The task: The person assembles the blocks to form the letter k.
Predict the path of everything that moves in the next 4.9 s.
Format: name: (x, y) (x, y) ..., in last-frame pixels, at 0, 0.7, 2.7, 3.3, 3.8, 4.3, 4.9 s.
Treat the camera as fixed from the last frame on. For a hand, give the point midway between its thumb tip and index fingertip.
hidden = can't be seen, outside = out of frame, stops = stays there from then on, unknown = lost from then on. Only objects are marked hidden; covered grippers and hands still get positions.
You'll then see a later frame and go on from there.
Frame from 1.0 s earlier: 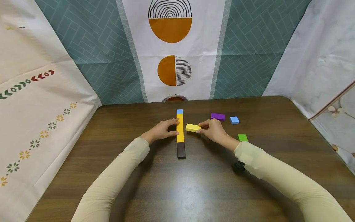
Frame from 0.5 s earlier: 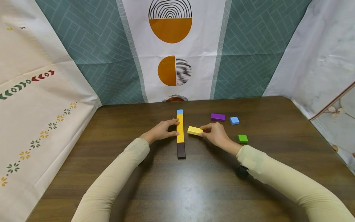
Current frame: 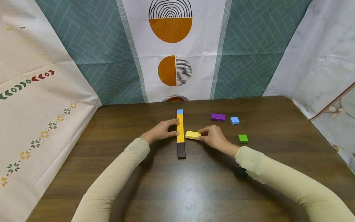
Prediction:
right hand: (197, 136) (195, 139) (195, 144) (197, 135) (207, 111) (216, 105) (218, 113)

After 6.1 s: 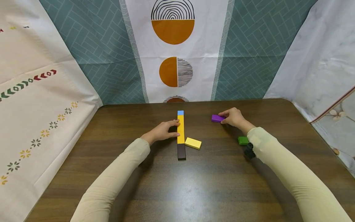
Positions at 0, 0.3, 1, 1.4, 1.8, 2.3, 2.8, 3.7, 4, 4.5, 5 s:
purple rectangular block: (218, 118) (217, 118) (208, 119) (202, 122) (198, 124) (195, 127) (193, 129) stops
right hand: (219, 118) (217, 118) (208, 119) (202, 121) (198, 124) (195, 127) (193, 129) stops

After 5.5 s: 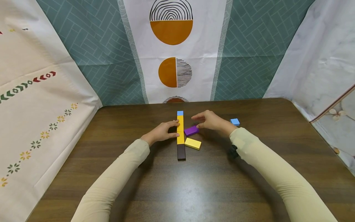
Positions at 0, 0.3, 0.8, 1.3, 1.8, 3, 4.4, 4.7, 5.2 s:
small light blue square block: (235, 122) (235, 122) (235, 122) (235, 122) (235, 122) (234, 122) (212, 122) (208, 122) (204, 123)
right hand: (193, 123) (198, 117) (213, 113) (227, 114) (234, 119) (233, 122) (212, 121) (207, 121) (203, 123)

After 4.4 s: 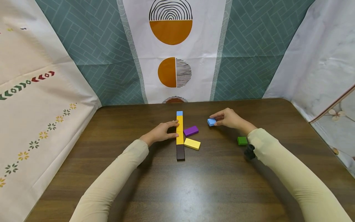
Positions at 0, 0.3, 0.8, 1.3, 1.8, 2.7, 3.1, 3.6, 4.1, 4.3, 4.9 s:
small light blue square block: (212, 122) (207, 122) (203, 124) (201, 126) stops
right hand: (211, 121) (206, 122) (202, 123) (200, 125) (199, 126) (198, 127) (199, 127) (200, 123) (207, 118) (211, 117) (223, 119)

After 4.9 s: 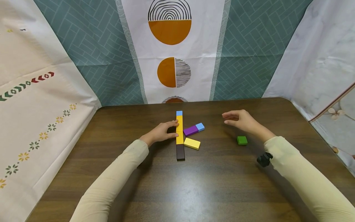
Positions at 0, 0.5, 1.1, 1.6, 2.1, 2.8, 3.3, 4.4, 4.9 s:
small green square block: (242, 140) (242, 140) (242, 140) (242, 140) (242, 139) (238, 139) (227, 137) (214, 142) (208, 144)
right hand: (223, 119) (232, 124) (238, 134) (240, 139) (240, 140) (236, 138) (226, 138) (212, 142) (206, 144)

